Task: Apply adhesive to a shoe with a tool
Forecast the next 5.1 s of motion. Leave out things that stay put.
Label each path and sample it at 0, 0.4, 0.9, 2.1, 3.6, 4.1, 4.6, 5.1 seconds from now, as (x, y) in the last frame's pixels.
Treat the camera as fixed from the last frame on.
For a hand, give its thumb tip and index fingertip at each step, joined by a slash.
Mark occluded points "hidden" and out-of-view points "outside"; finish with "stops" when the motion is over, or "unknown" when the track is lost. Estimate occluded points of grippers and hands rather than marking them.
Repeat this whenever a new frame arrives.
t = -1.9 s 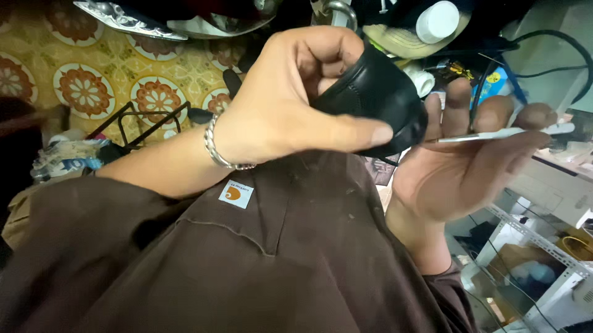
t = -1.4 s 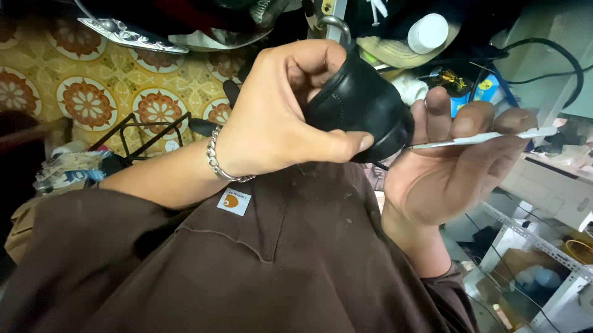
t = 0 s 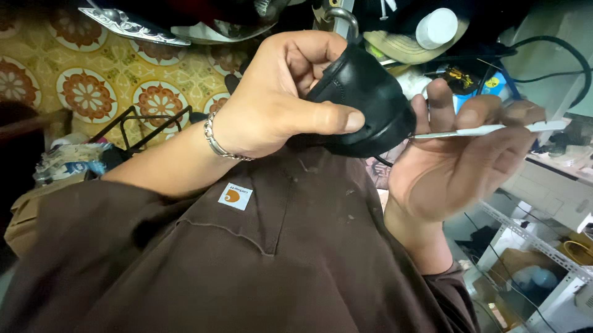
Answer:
black leather loafer with gold buckle: (363, 100) (369, 102) (367, 104) (361, 109) (359, 110) (367, 97) (358, 117) (299, 114)
thin white-handled brush: (489, 130) (493, 131) (489, 131) (468, 134) (466, 137) (491, 132) (492, 169) (444, 135)
left hand: (361, 121)/(357, 86) (358, 119)/(358, 90) (357, 110)/(358, 88) (368, 101)/(363, 89) (369, 101)/(367, 91) (372, 122)/(373, 81) (348, 161)/(342, 108) (286, 186)/(275, 116)
right hand: (508, 133)/(517, 107) (515, 135)/(518, 109) (499, 132)/(513, 113) (484, 126)/(491, 115) (463, 110)/(488, 115) (495, 134)/(523, 106) (512, 178)/(530, 150) (456, 137)/(460, 114)

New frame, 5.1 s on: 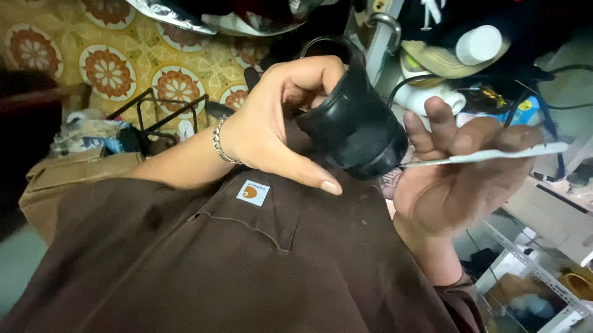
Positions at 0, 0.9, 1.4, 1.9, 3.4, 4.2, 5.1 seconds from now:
black leather loafer with gold buckle: (354, 120) (297, 70) (374, 50) (431, 31) (428, 25) (436, 32) (431, 35)
thin white-handled brush: (486, 156) (535, 142) (482, 114) (467, 114) (456, 107) (528, 154) (462, 110)
left hand: (332, 190)/(328, 119) (282, 74)/(259, 86) (334, 121)/(303, 111) (389, 134)/(381, 131) (388, 140)/(386, 127) (404, 143)/(392, 132) (401, 143)/(388, 131)
right hand: (499, 160)/(507, 138) (570, 148)/(538, 134) (475, 111)/(480, 107) (463, 113)/(467, 107) (459, 105)/(455, 105) (551, 179)/(558, 179) (470, 111)/(465, 131)

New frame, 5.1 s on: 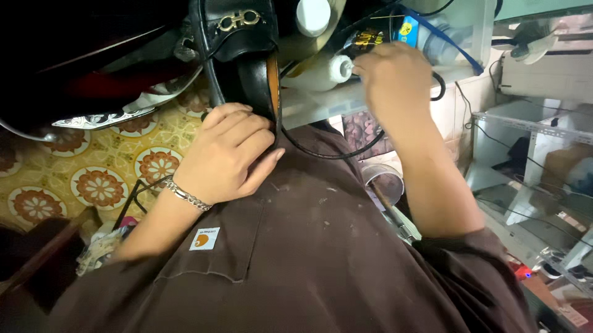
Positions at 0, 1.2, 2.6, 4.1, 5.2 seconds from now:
black leather loafer with gold buckle: (239, 51) (235, 46) (240, 53) (180, 168) (189, 182)
thin white-handled brush: (353, 67) (349, 69) (411, 66) (421, 54) (318, 133)
left hand: (282, 150)/(268, 145) (277, 146)/(266, 140) (263, 131)/(269, 137) (241, 225)/(173, 161) (242, 229)/(179, 170)
right hand: (360, 64)/(368, 83) (352, 67)/(353, 72) (444, 73)/(455, 56) (463, 64)/(470, 31) (330, 126)/(327, 107)

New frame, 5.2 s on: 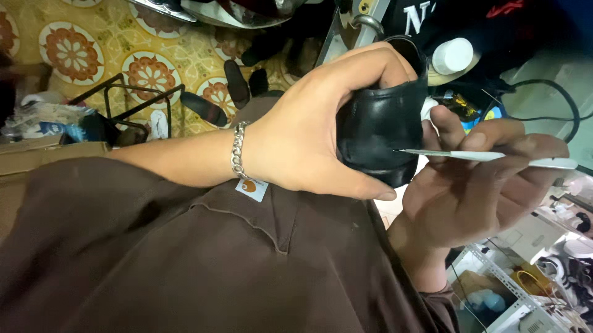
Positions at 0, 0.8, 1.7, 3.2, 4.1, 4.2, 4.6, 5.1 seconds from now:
black leather loafer with gold buckle: (382, 125) (384, 131) (386, 130) (382, 134) (330, 97) (331, 102) (339, 120) (478, 15)
thin white-handled brush: (486, 156) (486, 162) (502, 165) (535, 162) (476, 126) (462, 120) (500, 127) (543, 282)
left hand: (392, 194)/(393, 110) (393, 199)/(391, 120) (393, 198)/(392, 118) (394, 207)/(391, 123) (302, 175)/(304, 93) (302, 178)/(305, 97) (306, 200)/(321, 121) (372, 118)/(404, 124)
right hand: (510, 157)/(518, 142) (505, 165)/(512, 149) (528, 169)/(534, 155) (384, 238)/(420, 131) (353, 197)/(372, 139) (339, 197)/(353, 141) (362, 202)/(383, 134) (504, 256)/(525, 254)

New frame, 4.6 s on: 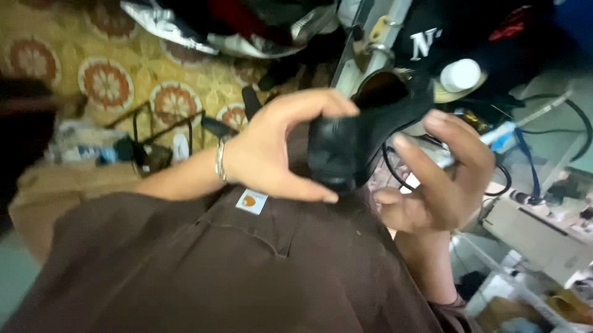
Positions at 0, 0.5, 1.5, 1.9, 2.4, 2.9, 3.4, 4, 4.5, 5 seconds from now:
black leather loafer with gold buckle: (361, 130) (480, 39) hidden hidden hidden hidden hidden hidden hidden hidden
black leather loafer with gold buckle: hidden hidden hidden hidden (537, 151) (537, 151) (537, 151) (537, 151) (537, 151) (585, 132)
thin white-handled brush: (505, 130) (571, 287) (496, 243) (488, 258) (493, 254) (498, 250) (508, 256) (493, 191) (494, 129) (494, 101)
left hand: (333, 201)/(345, 131) (389, 131)/(419, 135) (329, 251)/(333, 235) (288, 163)/(296, 162) (294, 152)/(304, 145) (283, 149)/(289, 145) (288, 169)/(274, 164) (370, 242)/(343, 211) (436, 299)/(418, 278) (434, 306)/(417, 286)
right hand: (384, 201)/(401, 142) (527, 260)/(549, 258) (496, 236)/(496, 224) (490, 243)/(498, 237) (463, 240)/(452, 224) (511, 245)/(504, 227) (503, 236)/(507, 237) (496, 187)/(494, 178) (470, 131)/(471, 124) (460, 110)/(467, 100)

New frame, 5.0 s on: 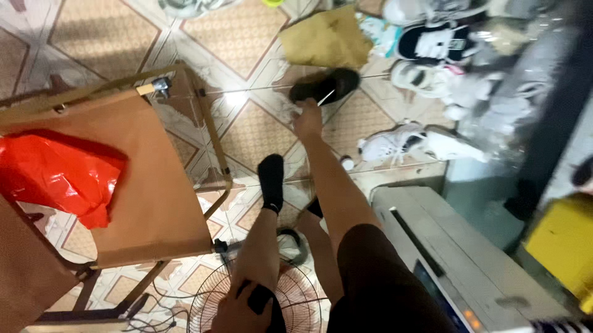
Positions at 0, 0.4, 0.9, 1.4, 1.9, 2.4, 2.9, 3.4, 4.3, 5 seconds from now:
black leather loafer with gold buckle: (324, 86) (264, 246) (249, 306) outside outside outside outside outside outside (91, 250)
thin white-handled brush: (320, 102) (286, 233) (288, 318) (293, 252) (268, 323) hidden hidden hidden (254, 183) (215, 141)
left hand: (271, 304)/(257, 283) (256, 308)/(257, 305) (267, 312)/(262, 290) outside outside outside outside (266, 330)/(252, 329) (86, 285)/(127, 247) (135, 258)/(128, 237)
right hand: (295, 113)/(297, 103) (282, 259)/(277, 261) outside (271, 284)/(267, 280) outside outside/(261, 329) outside/(271, 310) outside (271, 181)/(273, 163) (214, 142)/(209, 132)

